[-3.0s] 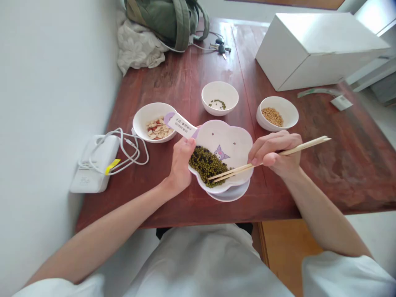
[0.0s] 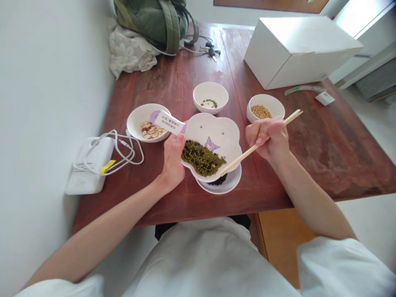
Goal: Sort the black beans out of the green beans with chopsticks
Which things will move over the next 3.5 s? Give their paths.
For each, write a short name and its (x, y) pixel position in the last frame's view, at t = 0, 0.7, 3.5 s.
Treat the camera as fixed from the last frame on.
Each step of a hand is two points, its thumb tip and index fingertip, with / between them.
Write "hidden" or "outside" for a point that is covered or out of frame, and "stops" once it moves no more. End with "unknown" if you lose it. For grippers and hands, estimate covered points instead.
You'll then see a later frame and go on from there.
left hand: (183, 132)/(188, 143) (183, 133)/(179, 151) (183, 134)/(184, 138)
right hand: (274, 125)/(257, 148) (266, 133)/(249, 148) (271, 130)/(250, 151)

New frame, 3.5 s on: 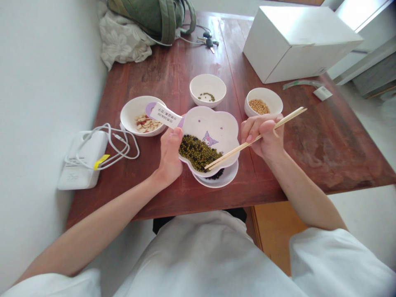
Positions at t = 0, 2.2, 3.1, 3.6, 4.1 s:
right hand: (268, 122)/(247, 145) (265, 135)/(245, 152) (269, 126)/(247, 150) stops

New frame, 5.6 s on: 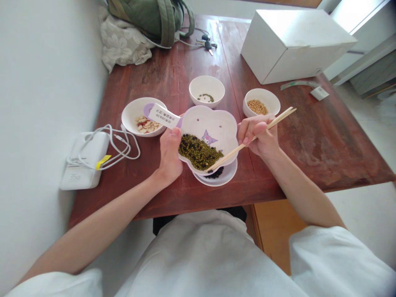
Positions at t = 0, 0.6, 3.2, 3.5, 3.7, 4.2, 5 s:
left hand: (176, 127)/(176, 139) (176, 128)/(176, 139) (177, 130)/(176, 130) (178, 126)/(180, 127) (178, 126)/(180, 129) (178, 126)/(178, 142) (177, 127)/(180, 137)
right hand: (263, 123)/(244, 147) (263, 122)/(244, 146) (265, 127)/(246, 148) (266, 123)/(246, 145) (262, 125)/(243, 145) (255, 136)/(240, 147) (256, 131)/(240, 147)

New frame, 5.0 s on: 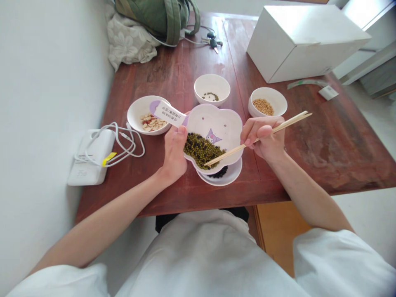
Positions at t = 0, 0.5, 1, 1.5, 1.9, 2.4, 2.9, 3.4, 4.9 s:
right hand: (264, 130)/(246, 146) (265, 127)/(246, 146) (270, 122)/(249, 146) (272, 120)/(250, 146) (273, 119)/(250, 146) (275, 118)/(250, 146) (278, 116)/(252, 143) (265, 124)/(247, 147) (269, 130)/(248, 150)

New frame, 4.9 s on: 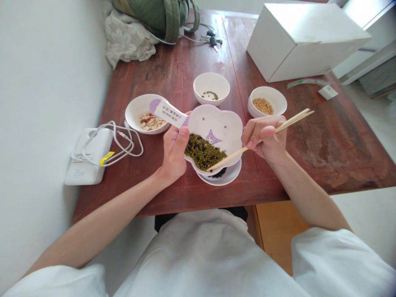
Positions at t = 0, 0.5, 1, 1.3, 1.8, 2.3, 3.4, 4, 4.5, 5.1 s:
pair of wooden chopsticks: (260, 140) (260, 139) (260, 138) (263, 136) (261, 128) (257, 128) (248, 134) (247, 136) (248, 130) (247, 127)
right hand: (269, 129)/(248, 150) (269, 124)/(250, 146) (277, 119)/(254, 145) (281, 116)/(256, 144) (298, 87)/(265, 127) (290, 88)/(262, 126) (286, 92)/(248, 127) (282, 101)/(251, 137) (272, 103)/(252, 130) (271, 98)/(252, 130)

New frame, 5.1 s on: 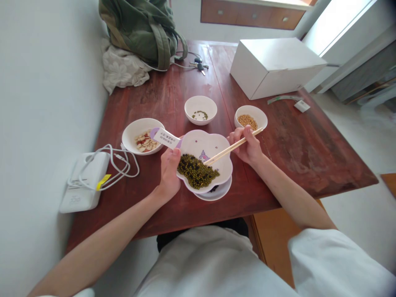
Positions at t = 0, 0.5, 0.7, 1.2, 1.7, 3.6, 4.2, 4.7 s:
pair of wooden chopsticks: (234, 146) (234, 149) (235, 150) (233, 147) (233, 149) (240, 143) (250, 156) (247, 158)
right hand: (250, 123)/(239, 147) (248, 128)/(238, 147) (246, 128)/(237, 148) (248, 126)/(239, 148) (247, 127)/(238, 149) (255, 120)/(234, 134) (247, 151)/(232, 163) (244, 156)/(229, 164)

